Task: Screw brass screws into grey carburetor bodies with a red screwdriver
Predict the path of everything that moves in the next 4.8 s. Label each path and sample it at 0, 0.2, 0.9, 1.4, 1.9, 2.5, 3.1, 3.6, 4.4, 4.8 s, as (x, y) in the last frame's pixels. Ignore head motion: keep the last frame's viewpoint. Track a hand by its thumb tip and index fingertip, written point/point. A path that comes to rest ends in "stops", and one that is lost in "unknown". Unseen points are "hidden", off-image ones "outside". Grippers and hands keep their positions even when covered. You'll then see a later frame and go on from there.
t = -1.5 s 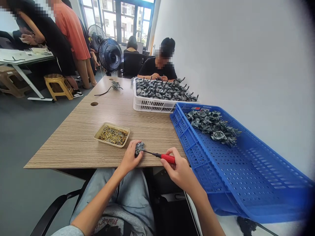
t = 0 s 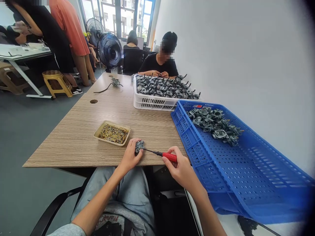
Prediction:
red-handled screwdriver: (164, 155) (164, 155) (164, 154) (164, 154) (164, 155) (163, 155) (163, 155) (162, 155) (174, 146) (168, 149)
right hand: (164, 157)/(168, 157) (163, 157)/(168, 157) (163, 157)/(168, 157) (163, 157)/(168, 157) (163, 156)/(167, 157) (163, 156)/(168, 157) (164, 158)/(166, 154) (164, 158)/(166, 156) (177, 146)/(178, 148) (171, 146)/(172, 150)

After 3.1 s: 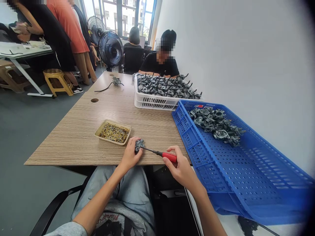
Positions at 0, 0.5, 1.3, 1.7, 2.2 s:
red-handled screwdriver: (164, 155) (163, 155) (175, 146) (169, 149) (156, 155)
right hand: (165, 157)/(167, 154) (165, 157)/(167, 155) (178, 146)/(179, 148) (172, 146)/(173, 149) (156, 157)/(153, 160)

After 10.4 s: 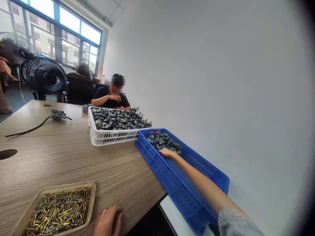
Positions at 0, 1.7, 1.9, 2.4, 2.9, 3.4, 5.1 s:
red-handled screwdriver: (162, 151) (164, 147) (164, 145) (134, 186) (129, 196) (133, 191) (132, 191)
grey carburetor body: hidden (161, 140) (159, 138) (125, 177) (118, 190) (120, 187) (120, 186)
right hand: (157, 154)/(158, 153) (159, 144)/(159, 145) (160, 140)/(159, 143) (133, 187)/(135, 190) (128, 198)/(129, 201) (130, 197)/(129, 196) (130, 194)/(127, 194)

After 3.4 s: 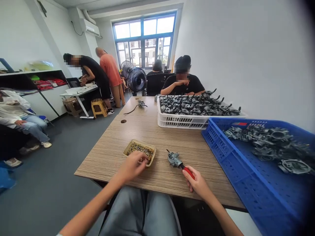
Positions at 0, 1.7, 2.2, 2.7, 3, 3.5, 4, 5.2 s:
red-handled screwdriver: (187, 170) (186, 170) (187, 170) (186, 169) (187, 169) (187, 169) (203, 175) (202, 179)
grey carburetor body: (174, 160) (174, 159) (174, 159) (174, 159) (176, 159) (176, 158) (176, 166) (173, 165)
right hand: (182, 171)/(182, 172) (183, 170)/(181, 170) (183, 169)/(182, 171) (183, 170)/(183, 172) (183, 170)/(184, 173) (184, 170)/(183, 172) (202, 176)/(204, 176) (203, 183)/(202, 181)

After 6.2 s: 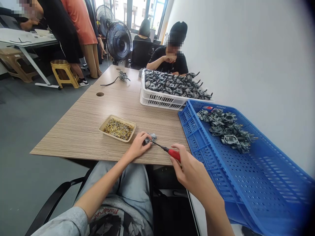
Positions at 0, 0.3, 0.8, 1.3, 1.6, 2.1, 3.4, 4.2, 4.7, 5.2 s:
right hand: (173, 155)/(171, 149) (174, 151)/(177, 151) (174, 153)/(174, 150) (173, 152)/(176, 150) (174, 151)/(178, 151) (173, 152)/(174, 149) (171, 152)/(172, 148) (172, 151)/(174, 150) (172, 150)/(176, 150) (172, 150)/(174, 147)

